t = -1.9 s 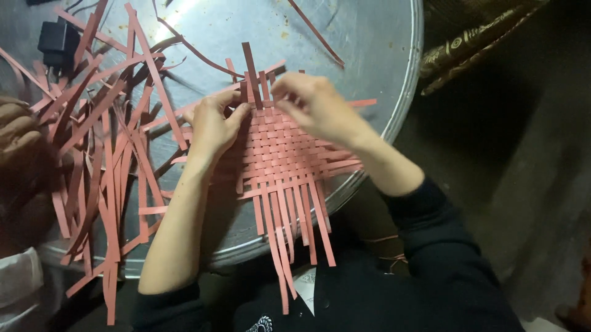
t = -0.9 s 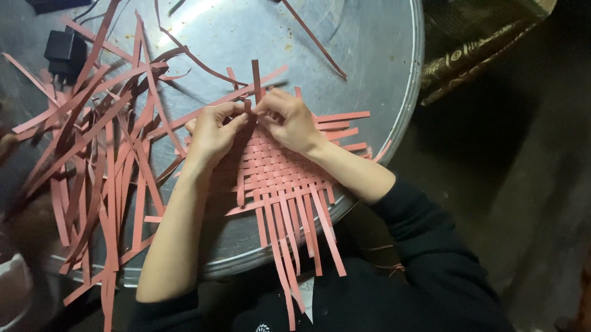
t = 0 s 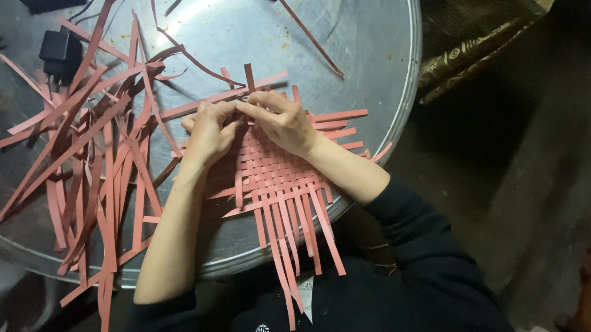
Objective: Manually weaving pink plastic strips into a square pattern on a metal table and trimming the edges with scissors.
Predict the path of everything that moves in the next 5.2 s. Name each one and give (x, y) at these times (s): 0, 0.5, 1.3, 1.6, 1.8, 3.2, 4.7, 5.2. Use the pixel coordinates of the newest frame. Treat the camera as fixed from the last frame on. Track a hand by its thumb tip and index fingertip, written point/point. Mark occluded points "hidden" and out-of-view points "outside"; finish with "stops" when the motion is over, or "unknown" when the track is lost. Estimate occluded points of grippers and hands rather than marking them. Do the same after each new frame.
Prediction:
left hand: (244, 123)/(251, 114) (241, 125)/(249, 114) (251, 129)/(250, 117) (251, 126)/(249, 119) (251, 126)/(248, 122) (255, 123)/(244, 113) (253, 180)/(234, 151) (268, 193)/(248, 157)
right hand: (255, 109)/(239, 108) (253, 111)/(242, 102) (252, 114)/(263, 120) (257, 116)/(265, 124) (256, 118)/(265, 128) (269, 111)/(257, 110) (259, 124)/(260, 115) (260, 124)/(262, 115)

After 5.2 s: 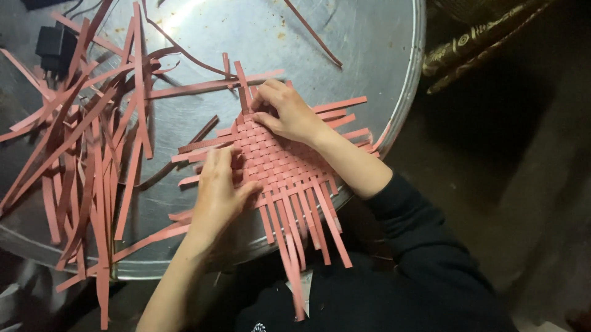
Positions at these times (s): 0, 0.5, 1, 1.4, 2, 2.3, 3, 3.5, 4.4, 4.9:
long pink plastic strip: hidden hidden hidden hidden hidden hidden hidden (306, 29) (252, 22) (239, 32)
left hand: (263, 189)/(242, 152) (235, 130)/(246, 122) (234, 129)/(245, 125) (239, 129)/(249, 116) (180, 129)/(189, 101) (105, 115)/(85, 96) (251, 111)/(265, 104) (307, 159)/(295, 128) stops
right hand: (254, 119)/(255, 109) (253, 127)/(256, 108) (264, 111)/(259, 96) (286, 76)/(285, 62) (281, 83)/(274, 75) (274, 85)/(266, 86) (280, 83)/(262, 78) (283, 75)/(285, 66) (268, 89)/(271, 87) (273, 100)/(267, 98)

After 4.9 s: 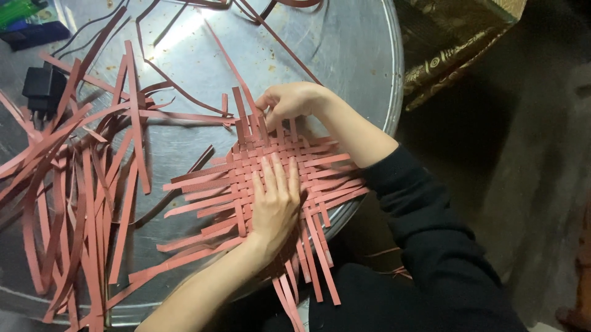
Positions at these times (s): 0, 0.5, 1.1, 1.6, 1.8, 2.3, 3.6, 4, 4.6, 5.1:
long pink plastic strip: (233, 67) (232, 62) (239, 65) (239, 70) (248, 67) (241, 69) (254, 68) (264, 65) (255, 69) (267, 66)
right hand: (268, 129)/(261, 127) (272, 132)/(270, 129) (269, 132)/(271, 129) (268, 134)/(268, 134) (271, 122)/(272, 122) (269, 135)/(268, 133) (268, 131)/(271, 128) (272, 121)/(275, 119) (267, 133)/(272, 129) (276, 121)/(279, 117)

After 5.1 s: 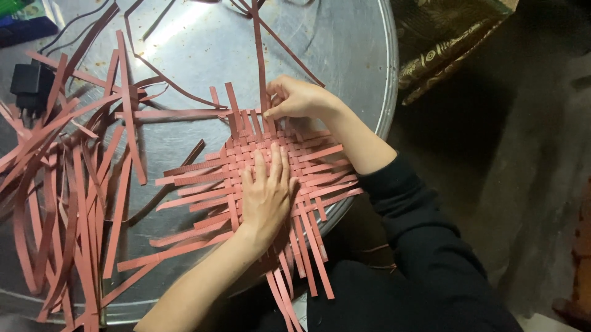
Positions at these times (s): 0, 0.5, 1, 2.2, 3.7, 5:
long pink plastic strip: (260, 59) (250, 61) (260, 62) (257, 65) (237, 63) (237, 63)
left hand: (296, 178)/(283, 150) (296, 178)/(283, 150) (295, 178)/(283, 149) (294, 179)/(283, 150) (107, 174)/(113, 165) unknown
right hand: (270, 114)/(273, 111) (261, 127)/(268, 125) (268, 135)/(272, 128) (262, 117)/(269, 121) (294, 177)/(277, 160) (268, 212)/(252, 204)

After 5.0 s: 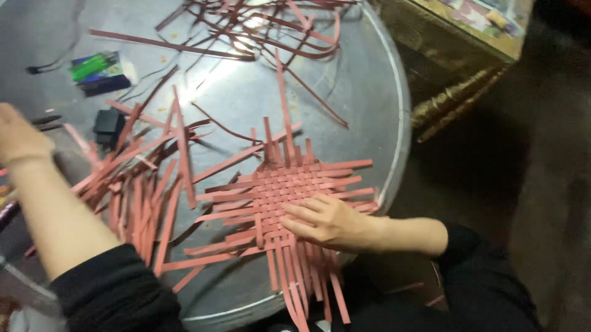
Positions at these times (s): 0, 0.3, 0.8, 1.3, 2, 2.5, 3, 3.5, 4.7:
woven pink strip mat: (292, 201) (288, 205) (288, 199) (293, 199) (293, 199) (296, 197) (293, 201) (282, 201) (279, 205)
black-handled scissors: (42, 124) outside outside (140, 135) (318, 174) (320, 194) (311, 205) (299, 213) (289, 212)
right hand: (296, 228)/(283, 220) (291, 241)/(273, 226) (297, 233)/(276, 220) (299, 217)/(291, 201) (319, 204)/(337, 178) (322, 219)/(317, 206) (307, 242)/(329, 223) (292, 243)/(322, 231) (289, 241)/(312, 222)

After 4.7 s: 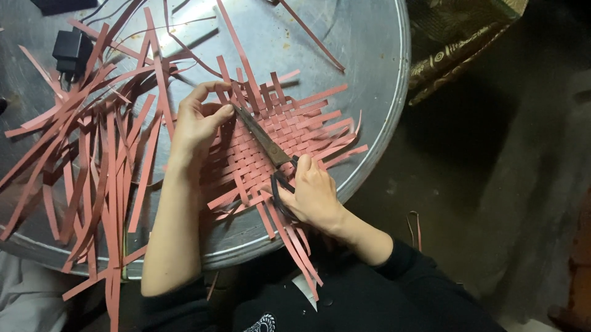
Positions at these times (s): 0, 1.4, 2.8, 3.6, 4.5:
black-handled scissors: (277, 157) (279, 158) (275, 154) (272, 104) (31, 77)
left hand: (235, 107)/(230, 84) (229, 111)/(222, 86) (232, 112)/(230, 91) (231, 112)/(226, 98) (37, 66)/(17, 62)
right hand: (275, 189)/(301, 171) (278, 190)/(303, 170) (273, 179)/(297, 168) (281, 141)/(295, 116) (289, 137)/(284, 129)

